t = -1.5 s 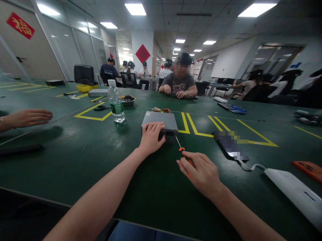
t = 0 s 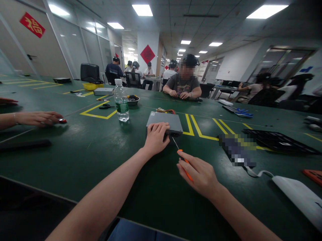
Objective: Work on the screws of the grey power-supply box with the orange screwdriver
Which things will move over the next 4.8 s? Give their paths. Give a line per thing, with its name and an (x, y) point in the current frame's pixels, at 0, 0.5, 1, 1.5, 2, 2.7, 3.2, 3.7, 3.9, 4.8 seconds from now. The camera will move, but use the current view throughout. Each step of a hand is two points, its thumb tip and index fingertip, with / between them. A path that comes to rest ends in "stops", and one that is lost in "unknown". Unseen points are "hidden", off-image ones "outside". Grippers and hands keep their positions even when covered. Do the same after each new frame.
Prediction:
orange and black screwdriver: (182, 157) (181, 153) (190, 150) (193, 147) (192, 148) (174, 154) (171, 155) (178, 153) (175, 153) (170, 153)
left hand: (168, 136)/(171, 129) (168, 136)/(170, 129) (167, 136)/(171, 129) (167, 135)/(171, 129) (167, 135)/(171, 129) (169, 135)/(171, 129) (168, 135)/(171, 129) (168, 135)/(171, 129) (168, 135)/(171, 129) (171, 136)/(173, 138)
right hand: (181, 166)/(179, 165) (181, 162)/(178, 160) (193, 154)/(188, 151) (200, 148)/(194, 145) (199, 149)/(194, 147) (168, 169)/(166, 162) (168, 175)/(164, 163) (175, 167)/(177, 161) (176, 164)/(171, 159) (171, 175)/(164, 167)

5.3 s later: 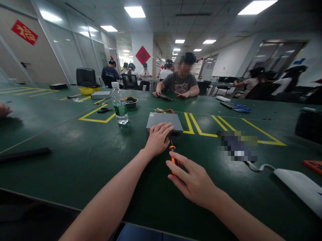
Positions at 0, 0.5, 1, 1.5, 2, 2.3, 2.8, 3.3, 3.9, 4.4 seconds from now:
orange and black screwdriver: (173, 153) (174, 152) (175, 151) (178, 149) (177, 150) (176, 157) (175, 155) (177, 157) (178, 151) (179, 150)
right hand: (173, 174)/(168, 164) (176, 168)/(169, 164) (171, 166)/(169, 160) (176, 161)/(173, 156) (173, 160)/(173, 156) (173, 166)/(167, 161) (175, 167)/(168, 163) (178, 163)/(169, 160) (179, 158)/(172, 156) (180, 157)/(175, 157)

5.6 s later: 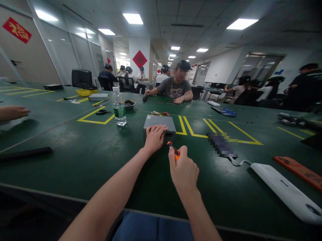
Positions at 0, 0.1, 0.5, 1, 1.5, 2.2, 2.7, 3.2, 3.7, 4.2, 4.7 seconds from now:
orange and black screwdriver: (173, 149) (172, 148) (183, 151) (184, 151) (178, 150) (178, 149) (176, 148) (174, 151) (171, 153) (172, 151) (175, 150)
left hand: (163, 133)/(169, 130) (163, 133)/(169, 130) (163, 134)/(169, 130) (162, 134)/(168, 130) (162, 135)/(168, 130) (167, 139)/(168, 130) (166, 138)/(169, 130) (166, 139)/(169, 130) (165, 138)/(168, 130) (164, 138)/(168, 130) (163, 136)/(168, 130)
right hand: (172, 148)/(176, 155) (172, 150)/(175, 155) (184, 157)/(189, 162) (185, 156)/(189, 160) (177, 162)/(175, 154) (178, 160)/(176, 154) (177, 157)/(168, 153) (174, 165)/(172, 159) (171, 169)/(168, 160) (172, 168)/(168, 158) (172, 165)/(169, 159)

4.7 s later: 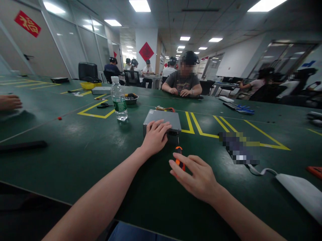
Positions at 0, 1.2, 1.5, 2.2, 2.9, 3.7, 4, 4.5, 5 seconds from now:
orange and black screwdriver: (179, 153) (178, 158) (177, 158) (171, 156) (172, 154) (166, 155) stops
right hand: (175, 172)/(171, 164) (174, 174)/(174, 164) (171, 179)/(169, 164) (168, 177)/(164, 164) (167, 176)/(167, 160) (167, 177)/(159, 165) (167, 176)/(167, 168) (165, 178)/(162, 167) (163, 177)/(162, 166)

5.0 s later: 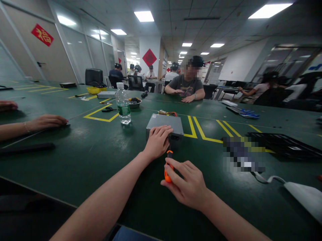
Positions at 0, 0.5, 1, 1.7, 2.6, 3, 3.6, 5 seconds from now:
orange and black screwdriver: (169, 160) (170, 160) (167, 161) (174, 160) (167, 160) (174, 160) (178, 159) (172, 159)
right hand: (166, 182)/(165, 170) (169, 181)/(165, 170) (167, 180)/(161, 171) (170, 178)/(171, 172) (164, 182)/(160, 167) (169, 176)/(170, 166) (175, 165)/(177, 165) (172, 158)/(174, 161)

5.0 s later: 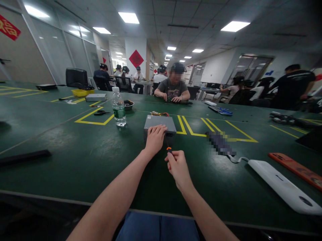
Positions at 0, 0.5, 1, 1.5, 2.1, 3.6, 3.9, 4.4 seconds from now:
orange and black screwdriver: (170, 152) (171, 154) (170, 155) (170, 154) (172, 155) (183, 157) (182, 157) (183, 150)
right hand: (169, 151)/(171, 153) (171, 148)/(170, 152) (167, 149)/(167, 151) (167, 148)/(168, 151) (169, 148)/(169, 152) (180, 150)/(180, 154) (178, 151)/(179, 153) (181, 155)/(182, 146)

